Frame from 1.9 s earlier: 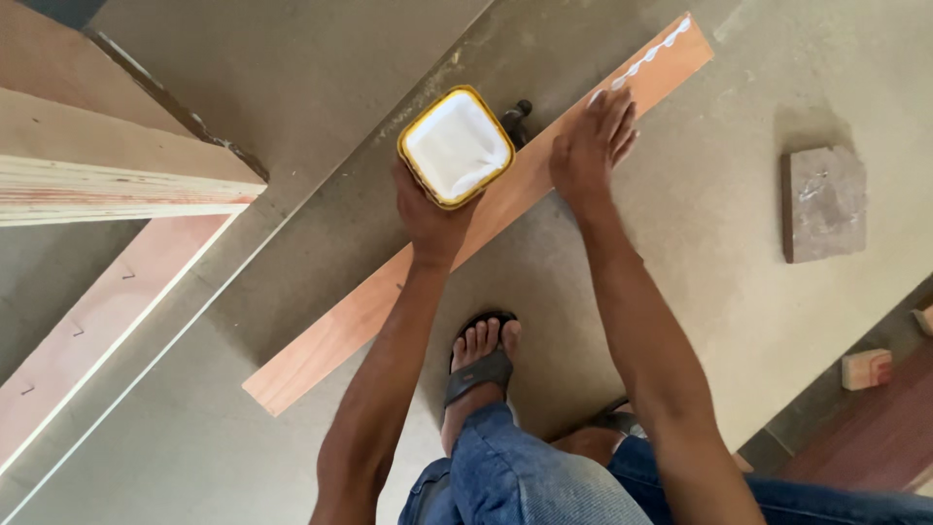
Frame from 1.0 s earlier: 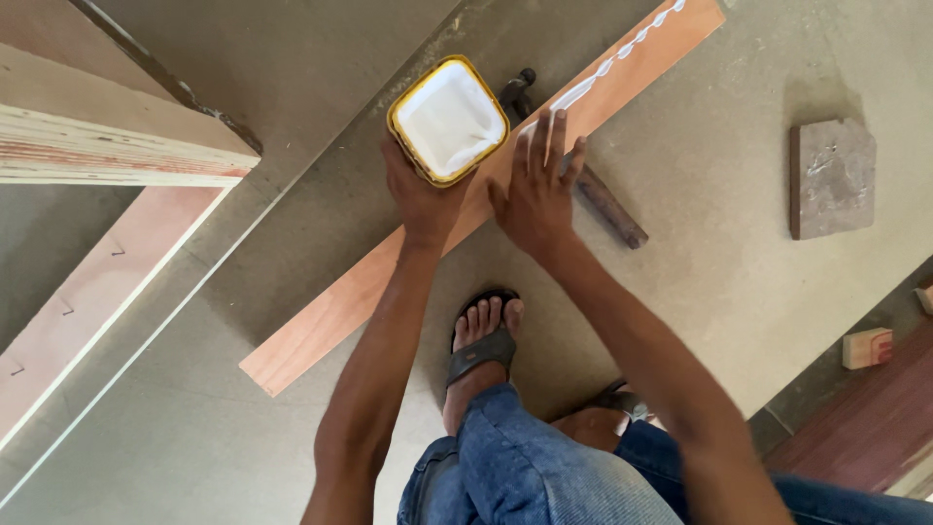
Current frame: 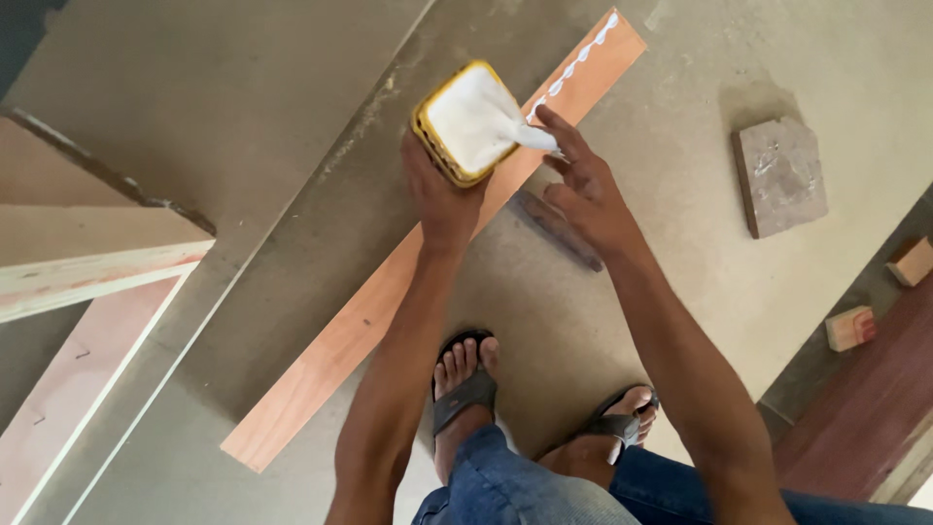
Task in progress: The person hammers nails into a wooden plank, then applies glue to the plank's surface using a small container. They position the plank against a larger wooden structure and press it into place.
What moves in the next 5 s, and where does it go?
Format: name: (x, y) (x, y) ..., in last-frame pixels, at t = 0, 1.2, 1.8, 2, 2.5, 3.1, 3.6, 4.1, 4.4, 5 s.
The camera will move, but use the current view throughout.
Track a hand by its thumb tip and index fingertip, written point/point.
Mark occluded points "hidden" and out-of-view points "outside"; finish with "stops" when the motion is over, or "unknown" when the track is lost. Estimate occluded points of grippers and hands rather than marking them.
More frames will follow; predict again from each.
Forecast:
yellow glue container: (469, 122) (452, 153) (433, 167) (435, 166) (468, 177) (471, 119) (449, 147) (423, 161) (409, 163) (266, 187)
long wooden plank: (414, 255) (414, 255) (414, 255) (414, 255) (414, 255) (414, 255) (414, 255) (414, 255) (414, 255) (422, 290)
left hand: (499, 154)/(425, 110) (482, 181)/(419, 145) (462, 198)/(396, 167) (465, 197)/(403, 165) (491, 208)/(429, 152) (504, 149)/(424, 109) (478, 174)/(413, 136) (459, 192)/(381, 162) (444, 196)/(367, 166) (339, 221)/(204, 192)
right hand: (549, 195)/(532, 122) (551, 152)/(579, 105) (500, 236)/(513, 178) (510, 242)/(507, 185) (481, 245)/(475, 171) (578, 174)/(589, 107) (583, 103)/(614, 52) (499, 180)/(536, 131) (465, 229)/(494, 176) (446, 259)/(391, 238)

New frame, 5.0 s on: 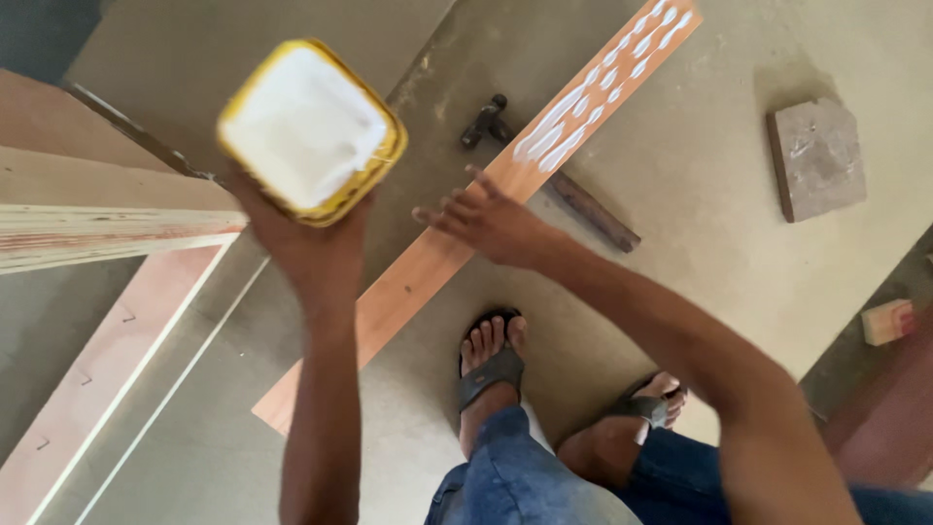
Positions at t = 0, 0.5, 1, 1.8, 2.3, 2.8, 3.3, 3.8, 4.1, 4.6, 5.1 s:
yellow glue container: (311, 131) (381, 119) (468, 130) (510, 126) (524, 126) (541, 80) (519, 84) (491, 98) (469, 112) (447, 125) (462, 129)
long wooden plank: (455, 244) (560, 159) (558, 151) (549, 144) stops
left hand: (377, 171)/(254, 133) (432, 168)/(331, 121) (502, 169)/(432, 120) (532, 163)/(478, 108) (553, 161)/(493, 93) (558, 118)/(497, 68) (543, 118)/(476, 65) (517, 135)/(450, 88) (500, 146)/(431, 105) (479, 155)/(402, 119) (487, 161)/(424, 117)
right hand: (472, 230)/(420, 205) (601, 148)/(545, 107) (613, 126)/(562, 76) (613, 113)/(604, 45) (528, 197)/(544, 120) (619, 146)/(615, 80) (633, 59)/(654, 9) (573, 110)/(606, 57) (538, 140)/(580, 87) (492, 184)/(536, 133) (513, 194)/(522, 130)

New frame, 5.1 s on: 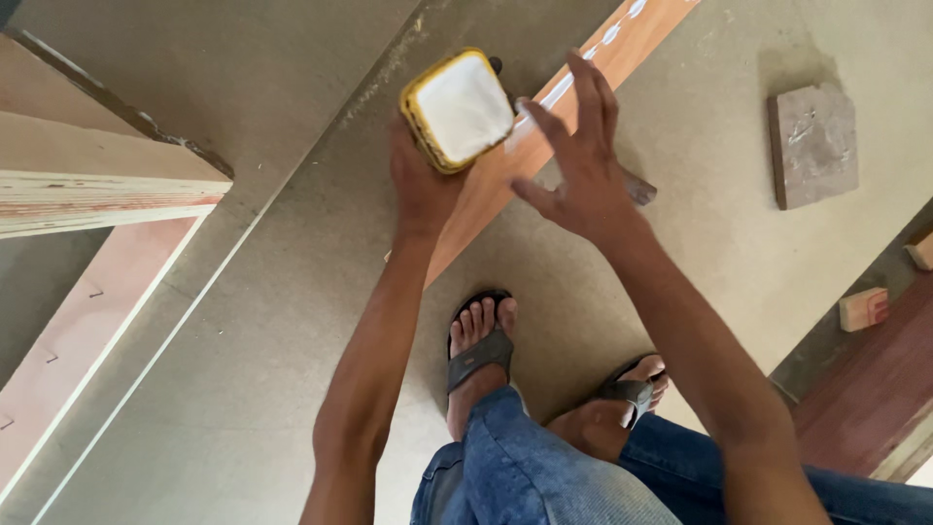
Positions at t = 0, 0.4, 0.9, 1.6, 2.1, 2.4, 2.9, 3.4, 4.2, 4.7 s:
yellow glue container: (458, 109) (503, 117) (510, 59) (496, 88) (478, 113) (460, 123) (463, 128) (497, 118) (493, 75) (488, 92)
left hand: (483, 144)/(418, 96) (525, 153)/(465, 85) (524, 103)/(459, 50) (515, 131)/(452, 71) (501, 152)/(436, 103) (486, 159)/(420, 118) (488, 163)/(426, 123) (521, 148)/(459, 88) (522, 117)/(460, 67) (515, 133)/(453, 89)
right hand: (509, 179)/(521, 112) (514, 197)/(516, 113) (588, 168)/(582, 92) (640, 77)/(673, 33) (560, 148)/(594, 97) (527, 194)/(557, 136) (517, 211)/(536, 151) (506, 202)/(521, 114) (637, 52)/(684, 1) (564, 104)/(614, 61)

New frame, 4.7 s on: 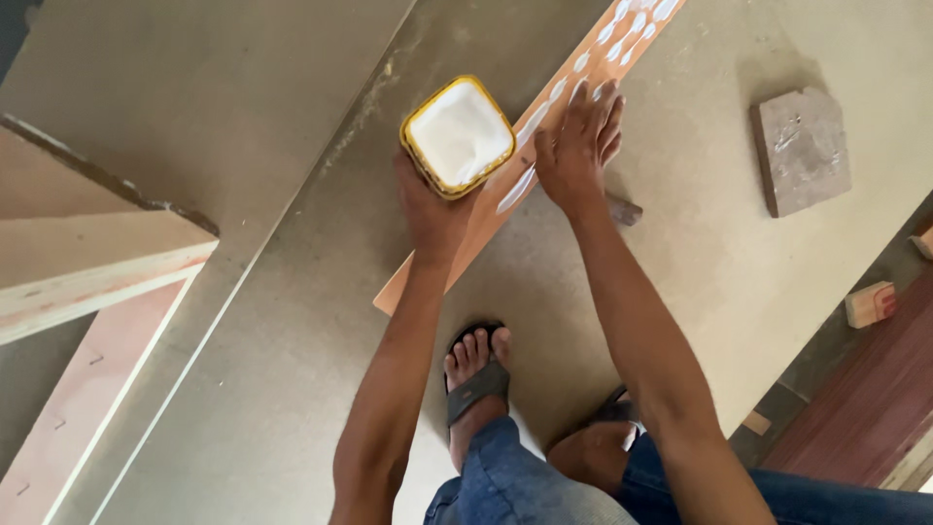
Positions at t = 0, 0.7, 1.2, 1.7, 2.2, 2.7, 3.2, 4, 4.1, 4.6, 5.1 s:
yellow glue container: (458, 136) (414, 149) (306, 156) (406, 163) (442, 172) (497, 172) (526, 139) (490, 137) (486, 139) (455, 151) (450, 157)
long wooden plank: (526, 153) (526, 153) (525, 169) (590, 113) (600, 91) (599, 123) stops
left hand: (489, 173)/(423, 136) (452, 182)/(374, 151) (371, 185)/(261, 160) (448, 196)/(376, 163) (474, 208)/(409, 167) (511, 196)/(459, 142) (531, 165)/(482, 120) (515, 172)/(445, 129) (513, 173)/(443, 132) (488, 185)/(419, 150) (480, 192)/(410, 159)
right hand: (540, 133)/(587, 87) (471, 259)/(481, 193) (481, 238)/(419, 223) (576, 176)/(523, 133) (589, 150)/(536, 108) (494, 239)/(506, 160) (553, 215)/(570, 138) (593, 115)/(614, 53) (588, 120)/(609, 58) (527, 176)/(564, 124) (493, 233)/(533, 177)

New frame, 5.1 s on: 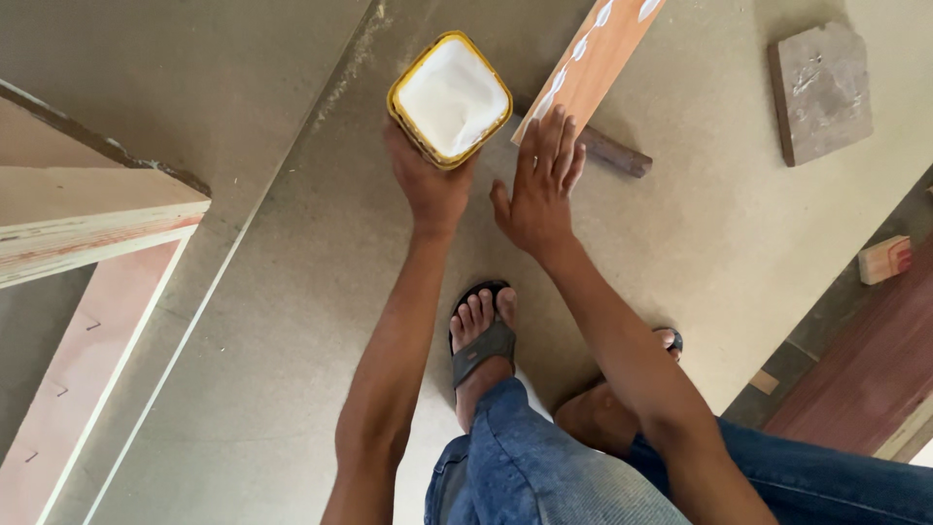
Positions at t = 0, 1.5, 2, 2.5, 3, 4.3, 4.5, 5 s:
yellow glue container: (449, 99) (520, 58) (512, 67) (505, 75) (505, 78) (553, 71) (556, 37) (530, 41)
left hand: (482, 138)/(407, 101) (525, 120)/(457, 73) (519, 129)/(455, 85) (517, 134)/(448, 86) (520, 136)/(452, 89) (543, 118)/(490, 55) (555, 97)/(480, 41) (529, 105)/(460, 58)
right hand: (496, 184)/(537, 122) (622, 102)/(660, 30) (592, 113)/(619, 55) (540, 192)/(571, 127) (603, 102)/(634, 46) (560, 147)/(575, 67) (579, 159)/(599, 61) (620, 75)/(646, 4)

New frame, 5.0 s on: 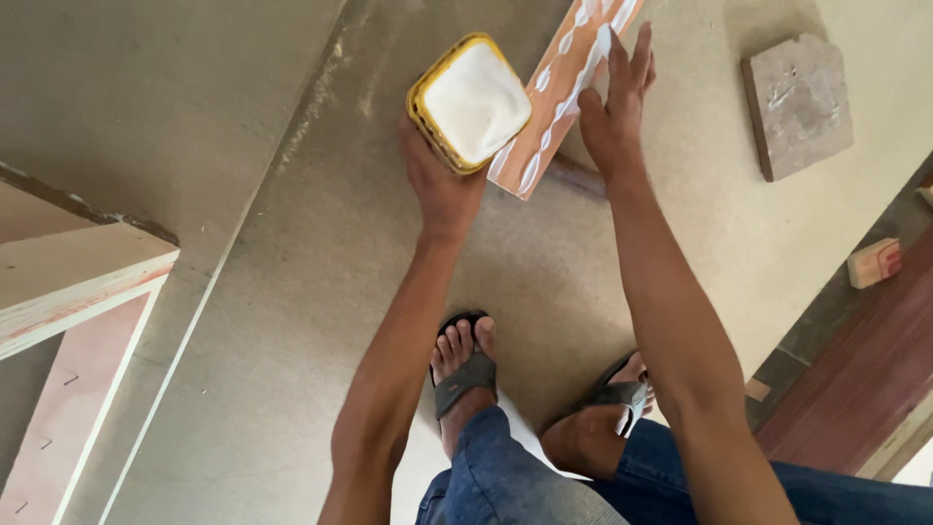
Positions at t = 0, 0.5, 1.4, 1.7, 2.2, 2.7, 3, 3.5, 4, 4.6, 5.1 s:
yellow glue container: (469, 104) (454, 119) (451, 128) (602, 151) (730, 156) (749, 166) (763, 141) stops
flat gray-brown block: (797, 106) (797, 106) (797, 106) (797, 106) (782, 103) (840, 156) (787, 134) (844, 101) (861, 114) (880, 128) (880, 128)
left hand: (495, 139)/(418, 98) (485, 155)/(407, 116) (487, 165)/(410, 130) (600, 194)/(552, 126) (708, 186)/(704, 118) (682, 199)/(696, 140) (665, 190)/(684, 134) (501, 145)/(495, 105) (220, 151)/(139, 154) outside unknown
right hand: (590, 99)/(612, 28) (535, 137)/(569, 76) (530, 195)/(549, 149) (701, 177)/(755, 143) (744, 169)/(857, 94) (806, 209)/(881, 173) (713, 197)/(855, 145) (769, 148)/(842, 116) outside outside outside

